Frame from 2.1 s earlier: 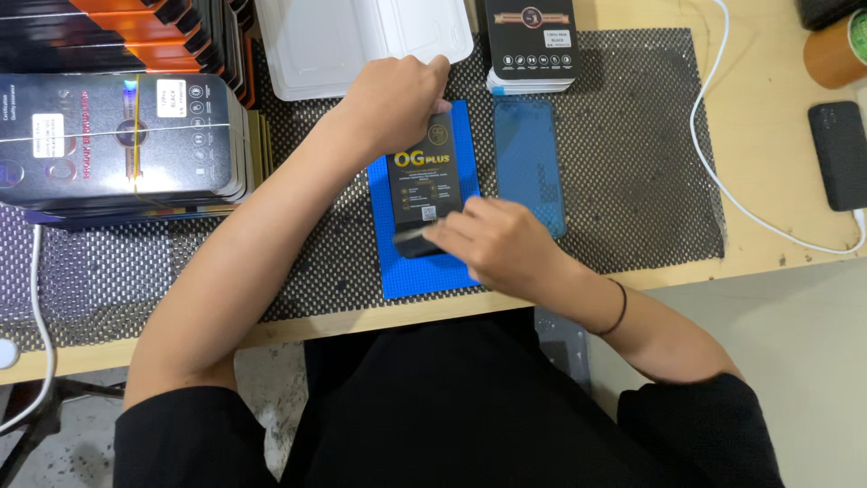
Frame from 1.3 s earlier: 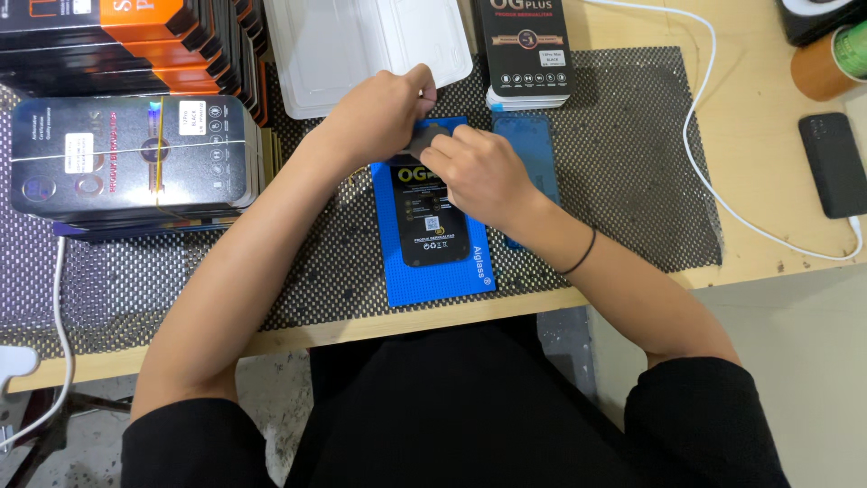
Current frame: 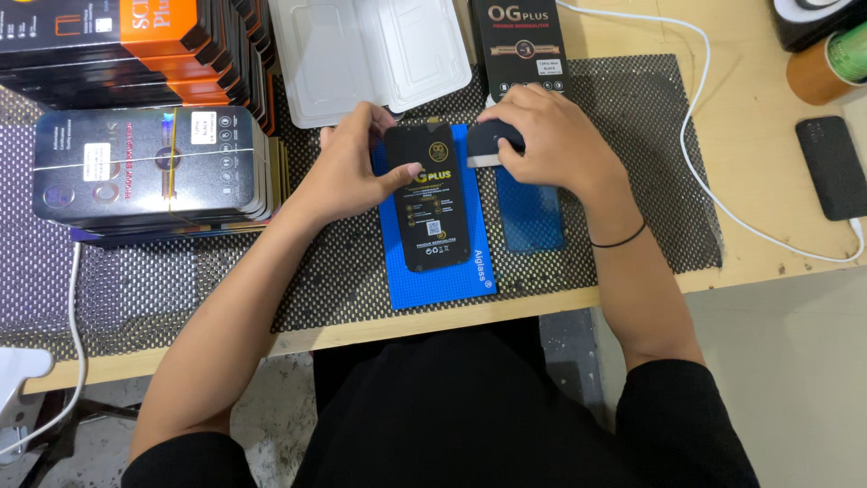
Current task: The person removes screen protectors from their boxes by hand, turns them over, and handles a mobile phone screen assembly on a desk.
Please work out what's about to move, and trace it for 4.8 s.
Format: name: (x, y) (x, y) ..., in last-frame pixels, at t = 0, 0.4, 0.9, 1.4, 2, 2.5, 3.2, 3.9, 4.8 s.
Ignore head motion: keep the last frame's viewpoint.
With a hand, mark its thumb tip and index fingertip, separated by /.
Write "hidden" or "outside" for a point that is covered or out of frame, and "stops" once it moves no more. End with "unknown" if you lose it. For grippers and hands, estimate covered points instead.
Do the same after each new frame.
phone screen assembly with black OG Plus protector: (428, 197) (419, 165) (443, 114) (400, 114) (422, 139) (401, 140) (396, 143) (395, 144) (415, 148)
black squeegee with pale edge: (493, 142) (501, 142) (513, 141) (527, 140) stops
left hand: (417, 170)/(391, 134) (387, 122)/(369, 102) (435, 160)/(408, 114) (390, 136)/(394, 100) (414, 151)/(417, 128) (443, 148)/(401, 131) (435, 145)/(400, 131) (434, 147)/(398, 132) (441, 157)/(413, 126)
right hand: (503, 141)/(482, 119) (455, 161)/(469, 182) (450, 148)/(471, 171) (438, 168)/(433, 139) (436, 155)/(463, 112) (459, 141)/(449, 132) (461, 133)/(446, 141) (459, 134)/(446, 146) (448, 148)/(443, 141)

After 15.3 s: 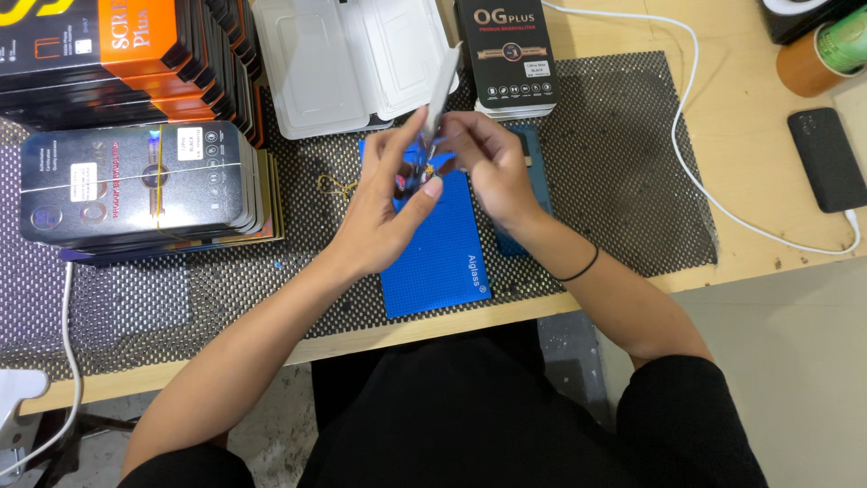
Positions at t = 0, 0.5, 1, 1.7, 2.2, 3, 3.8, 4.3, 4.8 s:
phone screen assembly with black OG Plus protector: (431, 125) (432, 125) (432, 179) (414, 158) (472, 97) (465, 112) (435, 150) stops
white plastic clamshell case: (355, 60) (355, 60) (355, 60) (355, 60) (357, 56) (385, 121) (385, 156) stops
left hand: (433, 184)/(421, 114) (446, 186)/(390, 107) (386, 144)/(378, 115) (382, 136)/(384, 119) (326, 143)/(318, 107) (324, 193)/(351, 175) (419, 248)/(422, 177) (414, 232)/(417, 184) (439, 226)/(420, 176)
right hand: (452, 123)/(440, 118) (470, 120)/(459, 113) (452, 120)/(439, 124) (431, 140)/(416, 130) (501, 89)/(512, 55) (485, 94)/(493, 57) (448, 139)/(458, 100) stops

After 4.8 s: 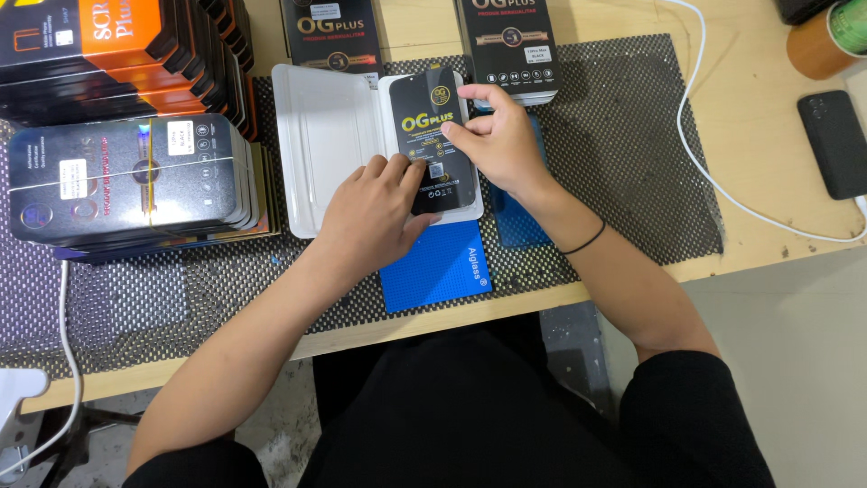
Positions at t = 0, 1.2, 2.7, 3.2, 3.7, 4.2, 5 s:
phone screen assembly with black OG Plus protector: (432, 141) (422, 148) (431, 188) stops
white plastic clamshell case: (379, 149) (369, 155) (380, 191) stops
translucent blue film sheet: (522, 182) (522, 182) (522, 182) (522, 182) (522, 177) (574, 106) (436, 185)
left hand: (438, 218)/(419, 167) (428, 216)/(408, 179) (424, 251)/(412, 214) (425, 239)/(412, 211) (426, 239)/(412, 206) (423, 236)/(409, 204) (324, 158)/(296, 124)
right hand: (446, 126)/(455, 95) (448, 122)/(442, 96) (499, 182)/(501, 119) (530, 167)/(538, 108) (534, 155)/(539, 128) (594, 66)/(597, 16) (449, 172)/(446, 134)

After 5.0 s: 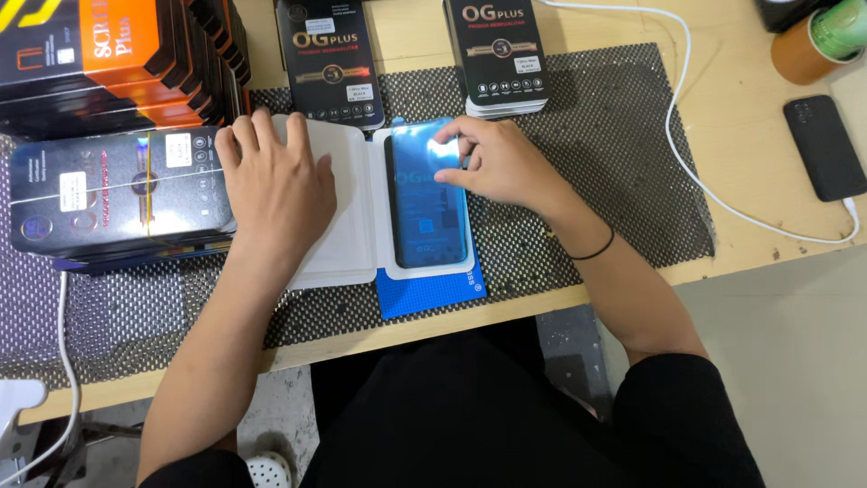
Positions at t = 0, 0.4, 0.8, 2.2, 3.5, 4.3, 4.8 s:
phone screen assembly with black OG Plus protector: (427, 201) (443, 223) (506, 198) (501, 188) stops
white plastic clamshell case: (374, 203) (394, 216) (461, 204) stops
translucent blue film sheet: (429, 192) (436, 184) (419, 205) (422, 223) (415, 212) stops
left hand: (320, 167)/(292, 135) (313, 155)/(326, 124) (364, 158)/(365, 136) (371, 156)/(358, 131) (374, 171)/(359, 134) stops
right hand: (442, 180)/(439, 142) (448, 164)/(444, 123) (437, 187)/(428, 156) (410, 225)/(397, 165) (432, 214)/(433, 171) (426, 206)/(425, 160) (510, 129)/(526, 136)

